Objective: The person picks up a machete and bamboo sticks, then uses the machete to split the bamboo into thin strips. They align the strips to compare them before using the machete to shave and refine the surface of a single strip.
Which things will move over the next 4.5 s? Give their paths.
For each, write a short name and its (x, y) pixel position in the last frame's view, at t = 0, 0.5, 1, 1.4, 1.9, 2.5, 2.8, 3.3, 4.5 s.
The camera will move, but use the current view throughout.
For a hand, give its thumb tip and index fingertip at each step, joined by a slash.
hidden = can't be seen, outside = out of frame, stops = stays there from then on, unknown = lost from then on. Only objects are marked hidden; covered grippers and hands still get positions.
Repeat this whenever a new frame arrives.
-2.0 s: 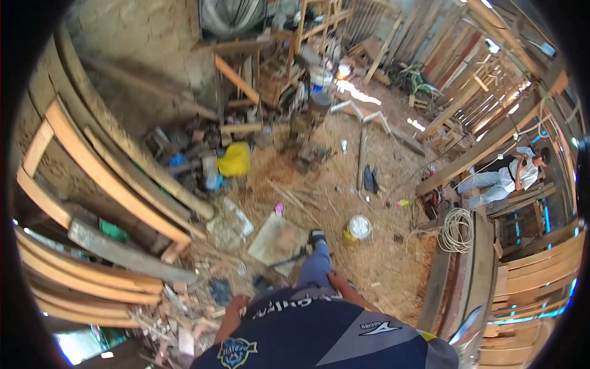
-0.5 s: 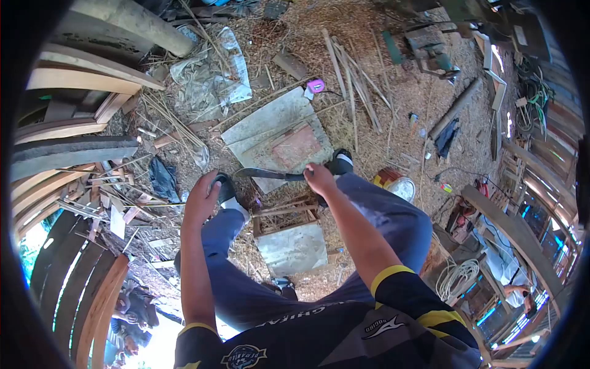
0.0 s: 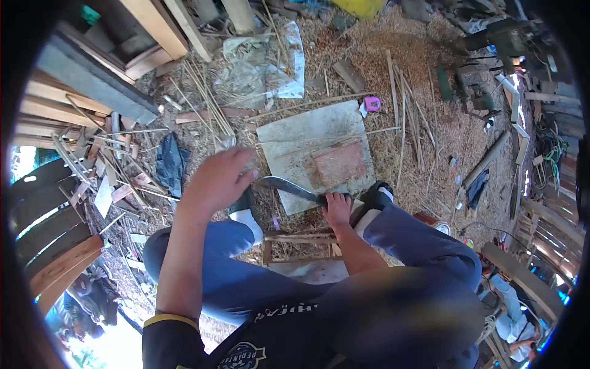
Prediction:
machete with a black handle: (302, 193) (325, 204) (429, 214) (437, 192) (406, 181) (389, 174) stops
thin pale bamboo strip: (327, 137) (327, 137) (327, 137) (327, 137) (327, 137) (351, 134) (348, 134) (358, 130) (433, 244)
wider, darker bamboo strip: (404, 129) (404, 129) (404, 129) (404, 129) (404, 129) (404, 129) (404, 129) (402, 138) (475, 167)
left hand: (253, 176)/(252, 154) (284, 197)/(281, 163) (292, 200)/(289, 182) (295, 173)/(295, 161) (313, 152)/(319, 135) (310, 147)/(312, 144) (308, 147)/(309, 143) (316, 150)/(315, 152) (387, 319)/(402, 295)
right hand: (324, 209)/(328, 195) (344, 225)/(351, 211) (437, 223)/(450, 212) (450, 211)/(453, 203) (414, 211)/(419, 203) (399, 207)/(402, 195) (397, 205)/(399, 194) (410, 196)/(413, 188) (509, 288)/(512, 265)

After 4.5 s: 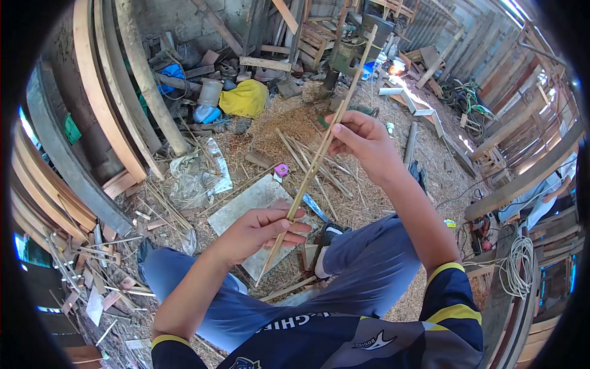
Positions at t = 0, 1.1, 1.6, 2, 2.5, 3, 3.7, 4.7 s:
thin pale bamboo strip: (309, 180) (279, 194) (281, 192) (237, 180) (230, 175) (226, 167) (233, 169) (242, 172)
wider, darker bamboo strip: (329, 137) (320, 162) (318, 165) (314, 163) (311, 148) (306, 161) (303, 165) (278, 183)
left hand: (290, 223)/(302, 214) (273, 201)/(282, 199) (274, 207)/(283, 204) (242, 191)/(251, 184) (233, 185)/(240, 177) (236, 185)/(239, 175) (239, 186)/(240, 174) (244, 190)/(246, 181)
right hand: (337, 126)/(326, 122) (332, 123)/(323, 119) (332, 131)/(323, 127) (325, 141)/(313, 135) (315, 154)/(303, 149) (310, 158)/(302, 155) (301, 169)/(303, 165) (281, 206)/(280, 200)

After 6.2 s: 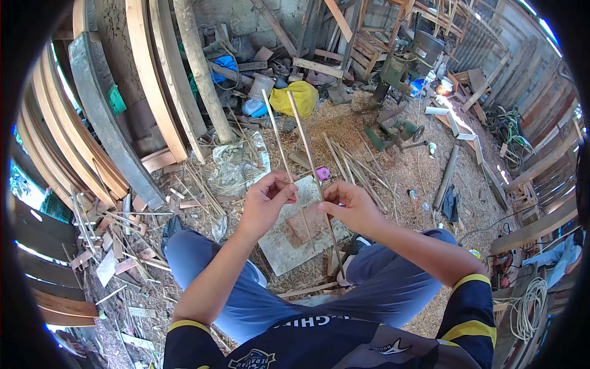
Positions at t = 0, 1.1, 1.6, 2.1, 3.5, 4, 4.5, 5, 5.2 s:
thin pale bamboo strip: (288, 169) (289, 170) (278, 188) (287, 197) (288, 202) (253, 182) (258, 183) (270, 175) (276, 173)
wider, darker bamboo strip: (317, 183) (305, 195) (293, 208) (296, 209) (297, 211) (267, 186) (270, 185) (284, 175) (289, 173)
left hand: (293, 187)/(293, 180) (287, 182)/(285, 167) (254, 162)/(240, 137) (261, 168)/(249, 141) (258, 168)/(241, 145) (193, 162)/(175, 154) (183, 167)/(166, 162) stops
right hand: (322, 207)/(322, 200) (312, 221)/(315, 216) (309, 232)/(310, 227) (310, 230)/(310, 226) (312, 228)/(311, 224) (333, 202)/(332, 194) (336, 205)/(334, 190) (360, 185)/(356, 171) (366, 183)/(362, 169)

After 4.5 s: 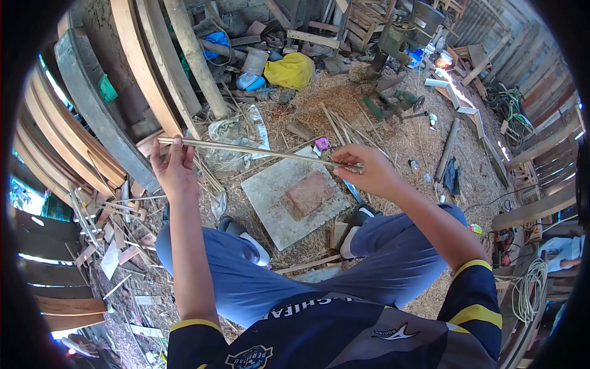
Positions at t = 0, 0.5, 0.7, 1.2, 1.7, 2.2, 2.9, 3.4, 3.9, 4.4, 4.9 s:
thin pale bamboo strip: (254, 152) (267, 143) (273, 141) (277, 142) (270, 143) (265, 145) (264, 144) (263, 141) (268, 140) (261, 139) (253, 143)
wider, darker bamboo strip: (267, 154) (281, 142) (287, 140) (289, 139) (282, 142) (276, 146) (274, 145) (272, 143) (277, 142) (269, 143) (259, 149)
right hand: (338, 172)/(335, 157) (363, 150)/(358, 135) (370, 147)/(364, 133) (365, 158)/(367, 141) (359, 160)/(360, 147) (354, 161)/(361, 155) (354, 160)/(357, 151) (353, 156)/(355, 144) (356, 156)/(360, 135) (351, 155)/(352, 144) (351, 157)/(352, 158)

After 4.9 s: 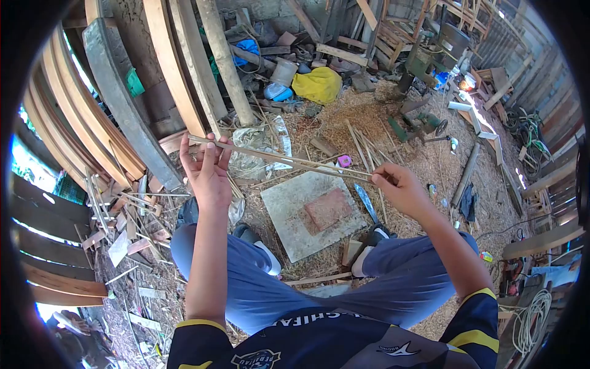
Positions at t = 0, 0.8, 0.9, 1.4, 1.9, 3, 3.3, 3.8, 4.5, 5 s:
thin pale bamboo strip: (281, 157) (301, 134) (299, 148) (291, 156) (292, 159) (295, 161) (300, 163) stops
wider, darker bamboo strip: (287, 163) (293, 163) (292, 164) (290, 165) (295, 167) (301, 167) (306, 168) stops
left hand: (209, 146)/(190, 136) (211, 147)/(199, 139) (208, 147)/(199, 139) (200, 146)/(196, 141) (202, 147)/(198, 142) (202, 148)/(196, 145) stops
right hand: (375, 179)/(375, 180) (383, 171)/(379, 171) (384, 171)/(380, 171) (383, 173)/(380, 171) (380, 179)/(378, 174) (380, 183)/(377, 174) stops

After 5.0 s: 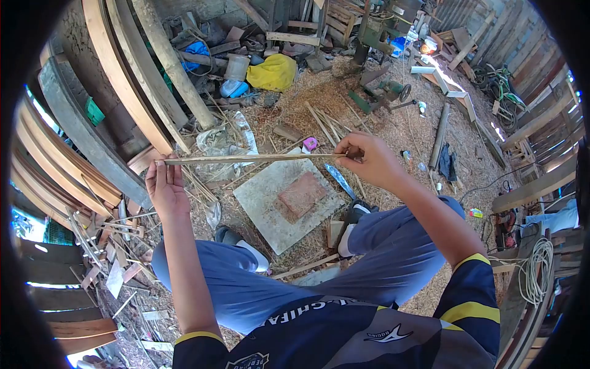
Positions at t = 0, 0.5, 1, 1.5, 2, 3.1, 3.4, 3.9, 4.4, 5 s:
thin pale bamboo strip: (254, 157) (251, 156) (251, 156) (253, 157) (257, 160) (253, 154) (253, 150) (299, 143) (280, 155) (297, 158)
wider, darker bamboo strip: (262, 160) (259, 160) (260, 160) (263, 161) (266, 164) (264, 157) (263, 153) (308, 142) (286, 155) (300, 162)
left hand: (159, 165)/(155, 163) (158, 165)/(154, 164) (160, 166)/(155, 164) (165, 167)/(161, 166) (171, 169)/(165, 170) (163, 169)/(161, 162) (164, 169)/(163, 160) (200, 160)/(199, 158) (245, 155)/(242, 156) (269, 153)/(269, 153)
right hand: (340, 162)/(341, 154) (340, 158)/(339, 153) (342, 160)/(341, 152) (342, 158)/(339, 151) (343, 161)/(340, 154) (347, 154)/(347, 148) (350, 149)/(348, 144) (370, 133)/(368, 129) (316, 149)/(315, 147) (328, 153)/(327, 152)

